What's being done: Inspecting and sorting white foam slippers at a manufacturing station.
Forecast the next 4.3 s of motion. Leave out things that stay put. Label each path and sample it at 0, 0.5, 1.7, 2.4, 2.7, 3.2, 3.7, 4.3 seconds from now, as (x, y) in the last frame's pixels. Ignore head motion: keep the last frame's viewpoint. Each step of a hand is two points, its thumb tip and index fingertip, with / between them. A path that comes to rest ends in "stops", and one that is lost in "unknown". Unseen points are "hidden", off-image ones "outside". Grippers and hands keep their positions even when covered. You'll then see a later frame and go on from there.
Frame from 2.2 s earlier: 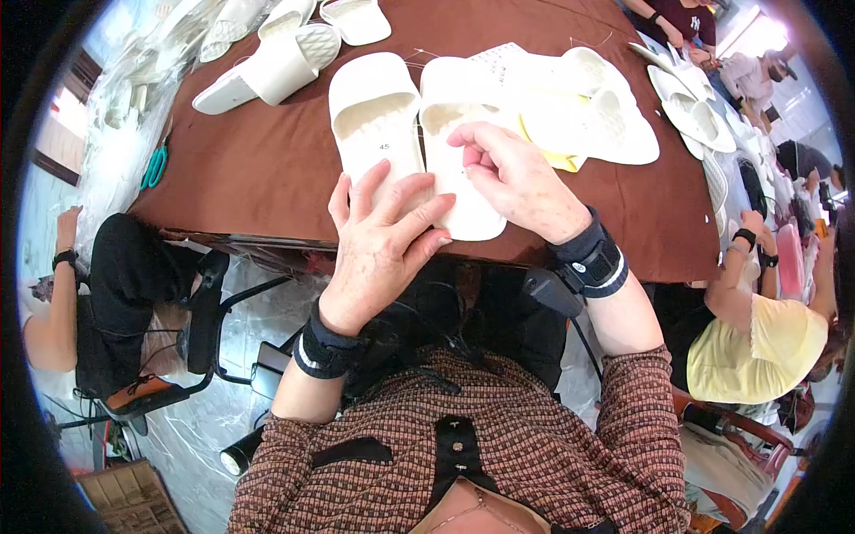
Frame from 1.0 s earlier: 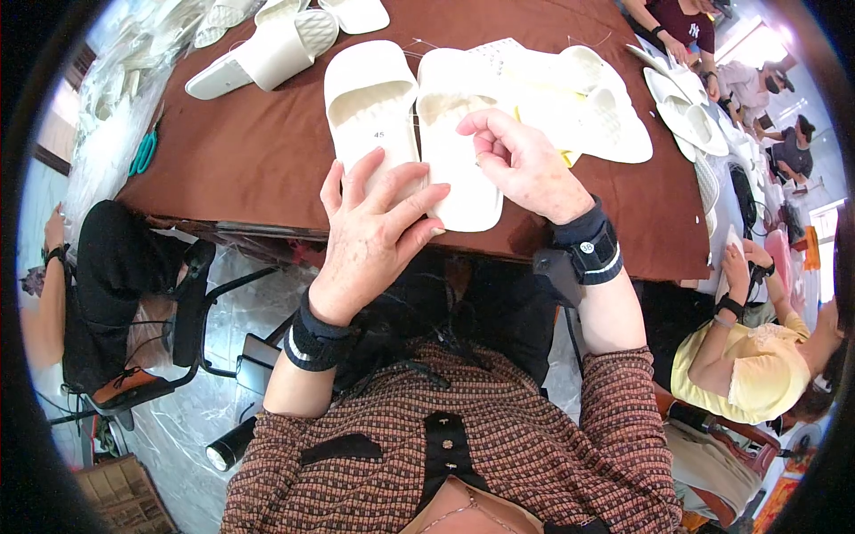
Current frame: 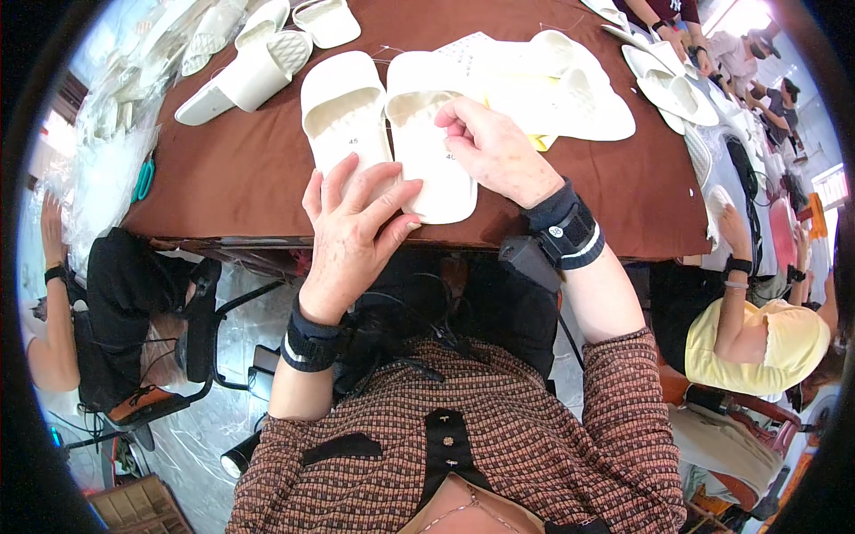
pair of white foam slippers (stickers 45 and 40): (389, 133) (389, 133) (389, 133) (389, 133) (392, 140) (589, 51) (641, 62) (641, 62)
right hand: (449, 140)/(443, 122) (451, 143)/(443, 125) (462, 123)/(447, 104) (402, 117)/(375, 111) (391, 104)/(393, 99) (620, 16)/(610, 4) (614, 64)/(602, 38) (587, 109)/(574, 83)

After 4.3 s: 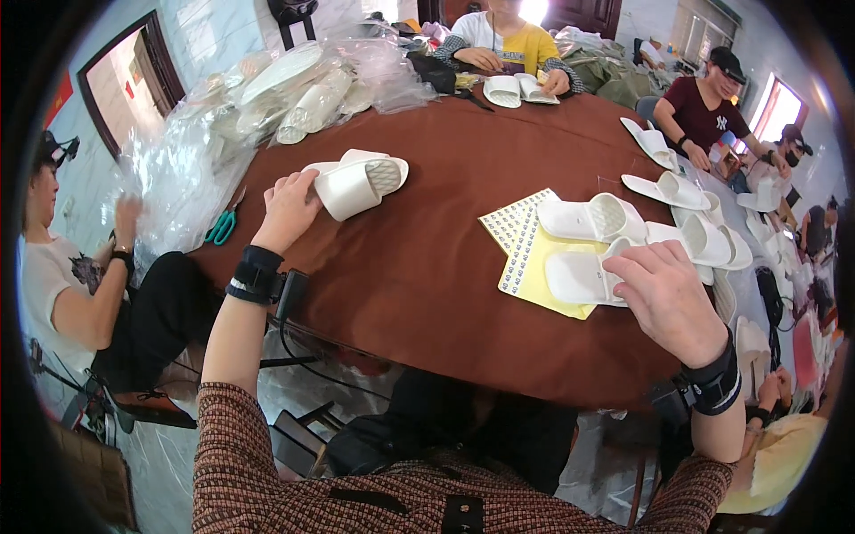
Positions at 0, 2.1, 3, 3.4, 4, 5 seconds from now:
pair of white foam slippers (size 45 stickers): (350, 183) (436, 253) (469, 296) stops
left hand: (315, 199)/(315, 171) (371, 259)/(369, 247) (414, 308)/(413, 299) (419, 313)/(417, 300) stops
right hand: (622, 290)/(615, 269) outside (532, 274)/(524, 241) (516, 328)/(511, 305) (515, 322)/(511, 306) (516, 321)/(512, 303)

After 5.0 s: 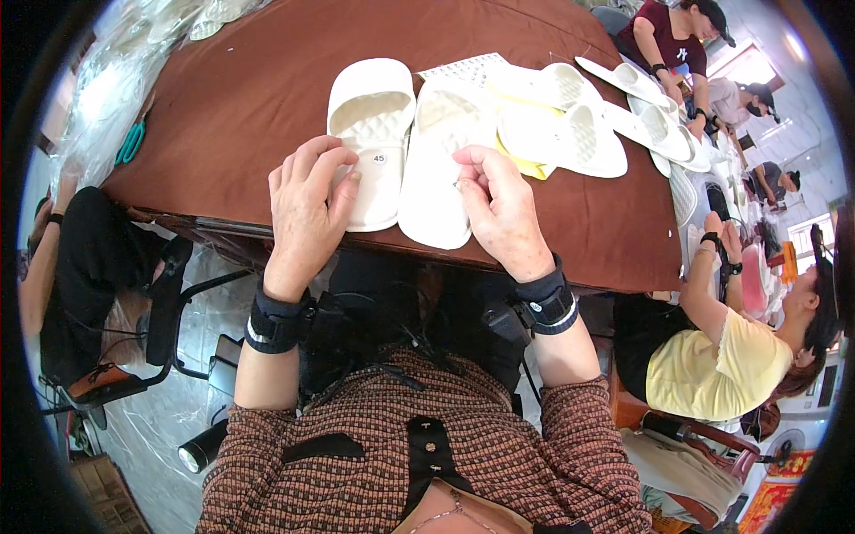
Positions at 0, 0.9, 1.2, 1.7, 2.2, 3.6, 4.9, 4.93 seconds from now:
left hand: (351, 176)/(349, 161) (351, 178)/(348, 161) (351, 179)/(349, 160) (352, 179)/(351, 160) (351, 178)/(350, 160) (283, 181)/(293, 156) (296, 513)/(335, 497) (295, 512)/(333, 496)
right hand: (466, 181)/(461, 161) (482, 169)/(471, 146) (446, 155)/(434, 141) (438, 153)/(425, 145) (441, 160)/(432, 145) (405, 169)/(411, 144) stops

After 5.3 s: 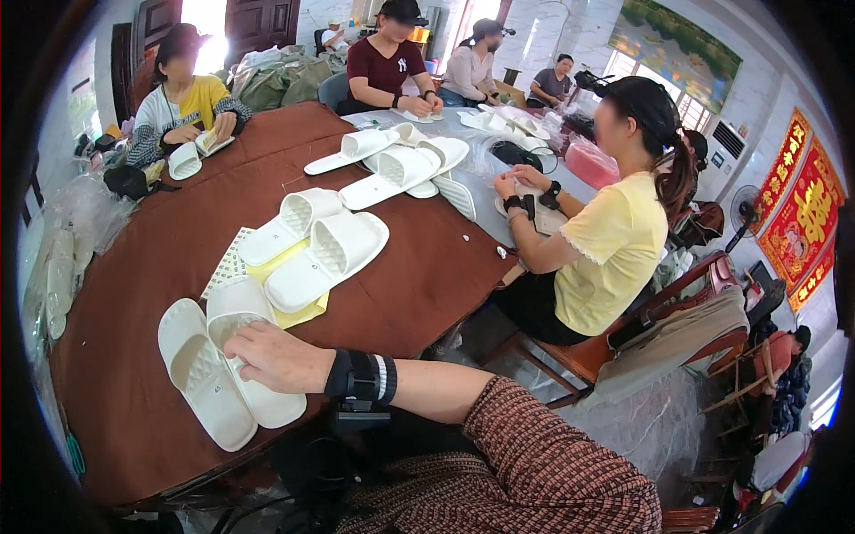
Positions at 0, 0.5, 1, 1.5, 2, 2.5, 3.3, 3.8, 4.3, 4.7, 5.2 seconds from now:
pair of white foam slippers (size 45 stickers): (230, 363) (230, 363) (230, 363) (230, 363) (230, 363) (230, 363) (230, 360) (217, 348) (221, 358) (236, 372) (254, 341)
right hand: (246, 377)/(231, 358) (248, 375)/(235, 358) (247, 375)/(235, 358) (248, 373)/(235, 356) (252, 364)/(238, 350) (257, 350)/(242, 343) (232, 360)/(210, 338) (217, 351)/(201, 325) (233, 368)/(212, 337) (239, 379)/(220, 347) (255, 347)/(239, 320)

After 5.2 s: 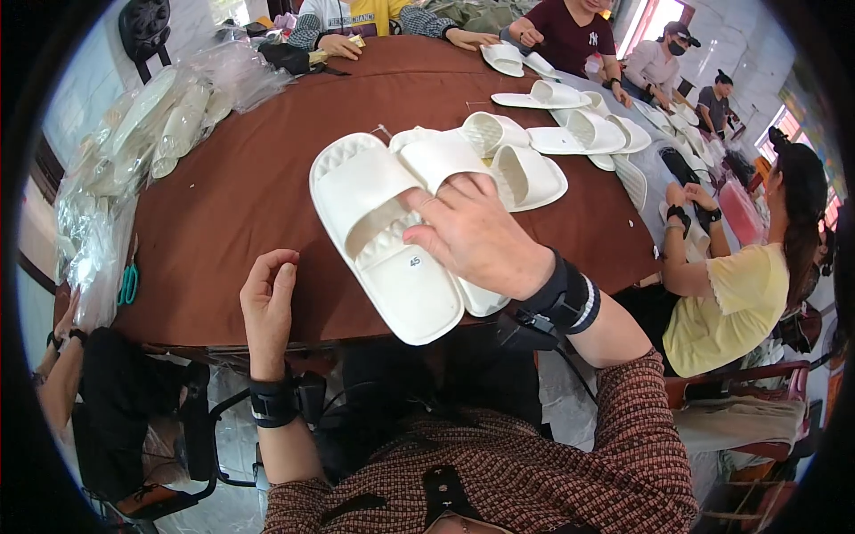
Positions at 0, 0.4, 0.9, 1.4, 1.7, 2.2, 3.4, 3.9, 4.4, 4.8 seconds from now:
pair of white foam slippers (size 45 stickers): (413, 231) (509, 181) (621, 128) (592, 140) (592, 140) (594, 148) (595, 158) stops
right hand: (410, 238)/(406, 205) (525, 182)/(527, 152) (632, 122)/(637, 104) (607, 164)/(606, 148) (604, 168)/(604, 149) (595, 172)/(596, 146) (599, 176)/(596, 115) (697, 225)/(708, 121) (768, 265)/(790, 188) (750, 253)/(767, 189)

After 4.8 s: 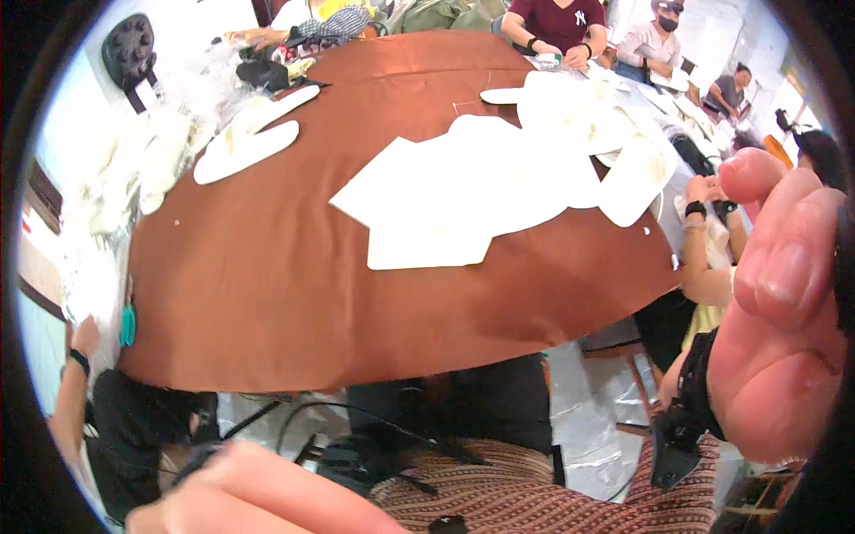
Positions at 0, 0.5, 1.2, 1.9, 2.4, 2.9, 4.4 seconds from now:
pair of white foam slippers (size 38 sticker): hidden hidden hidden hidden (231, 240) (231, 240) (212, 253)
left hand: (283, 518)/(277, 487) (264, 440)/(264, 420) (249, 443)/(250, 411) (225, 477)/(220, 425) unknown
right hand: (791, 303)/(817, 218) (771, 257)/(788, 167) (765, 237)/(772, 143) (770, 255)/(774, 153) (780, 288)/(792, 185) (731, 235)/(725, 128) (497, 215)/(493, 142)

